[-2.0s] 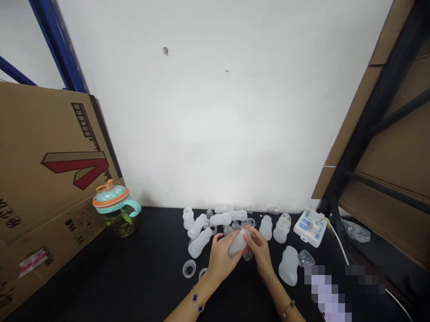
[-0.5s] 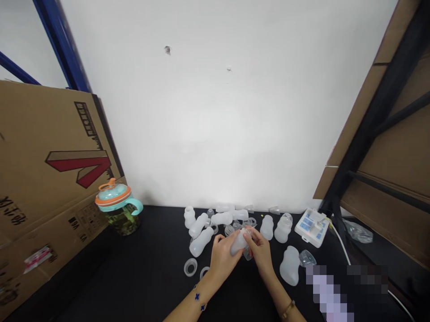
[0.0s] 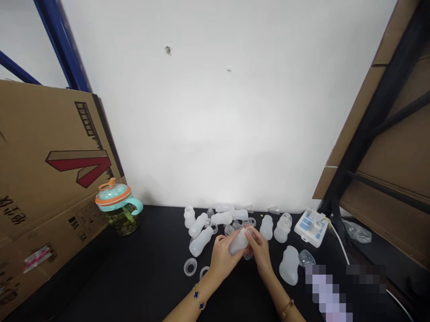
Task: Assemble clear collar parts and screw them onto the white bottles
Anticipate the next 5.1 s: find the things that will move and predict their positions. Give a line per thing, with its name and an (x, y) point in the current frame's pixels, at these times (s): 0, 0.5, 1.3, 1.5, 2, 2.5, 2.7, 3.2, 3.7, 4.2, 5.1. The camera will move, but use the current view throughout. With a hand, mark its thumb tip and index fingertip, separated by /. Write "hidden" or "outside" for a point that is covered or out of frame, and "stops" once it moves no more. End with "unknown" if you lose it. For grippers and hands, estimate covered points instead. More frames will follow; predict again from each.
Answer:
frosted white bottle: (239, 242) (232, 237) (230, 234) (233, 237) (234, 236) (232, 233) stops
clear plastic collar cap: hidden hidden (265, 246) (265, 246) (265, 246) (265, 246) (263, 244) (259, 240) (256, 236) (256, 237) (253, 230)
left hand: (242, 249)/(241, 231) (234, 232)/(233, 226) (233, 231)/(228, 224) (236, 234)/(231, 226) stops
right hand: (247, 231)/(243, 225) (243, 234)/(241, 228) (235, 243)/(235, 231) (239, 237)/(237, 229) (241, 236)/(238, 227) (242, 236)/(239, 228) (253, 230)/(250, 226) (261, 235)/(259, 227) (257, 239)/(255, 230) (254, 240)/(255, 229) (251, 228)/(254, 222)

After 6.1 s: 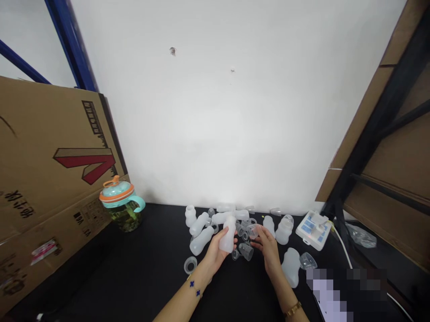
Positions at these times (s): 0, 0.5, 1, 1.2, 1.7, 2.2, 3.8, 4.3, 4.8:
frosted white bottle: (228, 235) (231, 239) (234, 242) (237, 243) (239, 246) hidden (240, 248) (242, 252) (241, 252)
right hand: (256, 226)/(255, 226) (259, 226)/(255, 227) (261, 227)/(262, 223) (263, 226)/(266, 222) (263, 226)/(263, 222) (262, 226)/(260, 222) (260, 227)/(258, 227) stops

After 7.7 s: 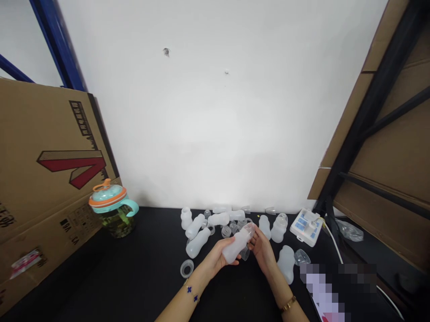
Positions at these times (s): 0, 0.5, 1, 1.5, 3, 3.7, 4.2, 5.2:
left hand: (233, 236)/(241, 241) (233, 236)/(240, 241) (233, 236)/(240, 241) (232, 235)/(240, 241) (233, 234)/(238, 239) (236, 236)/(241, 240) (237, 236)/(240, 235) (241, 244)/(237, 224)
right hand: (254, 225)/(248, 225) (254, 226)/(248, 226) (253, 226)/(248, 227) (252, 226)/(247, 227) (242, 234)/(247, 219) (242, 236)/(246, 220) (242, 236)/(247, 221) (240, 237)/(247, 217)

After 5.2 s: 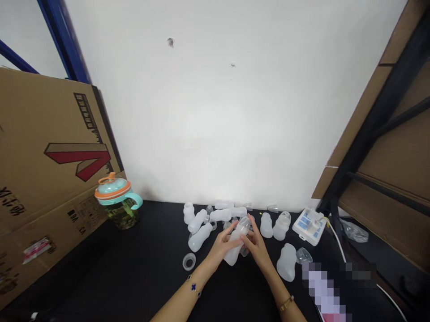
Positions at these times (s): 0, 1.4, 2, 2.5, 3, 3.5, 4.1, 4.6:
right hand: (242, 233)/(249, 214) (243, 233)/(248, 215) (242, 234)/(248, 215) (242, 234)/(247, 215) (242, 234)/(246, 215) (236, 248)/(245, 215) stops

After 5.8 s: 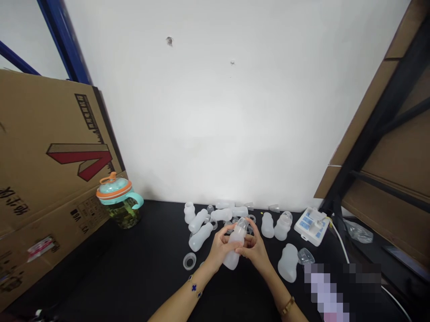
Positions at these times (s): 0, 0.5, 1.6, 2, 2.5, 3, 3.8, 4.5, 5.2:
frosted white bottle: (234, 249) (235, 248) (234, 248) (234, 244) (234, 244) (234, 244) (249, 239) (295, 230) (300, 230)
clear plastic collar cap: (242, 225) (242, 225) (242, 225) (242, 224) (243, 225) (243, 224) (262, 222) (314, 226) (307, 225)
left hand: (243, 243)/(239, 228) (242, 243)/(237, 230) (242, 242)/(237, 230) (240, 239)/(238, 226) (234, 227)/(239, 224) (234, 225)/(239, 223) (232, 226)/(238, 228) (233, 227)/(239, 231) (236, 230)/(240, 234)
right hand: (235, 249)/(245, 218) (235, 248)/(245, 218) (236, 248)/(246, 218) (236, 244)/(247, 217) (244, 233)/(246, 216) (244, 233)/(247, 215) (255, 230)/(270, 214) (300, 225)/(317, 225) (298, 224)/(310, 223)

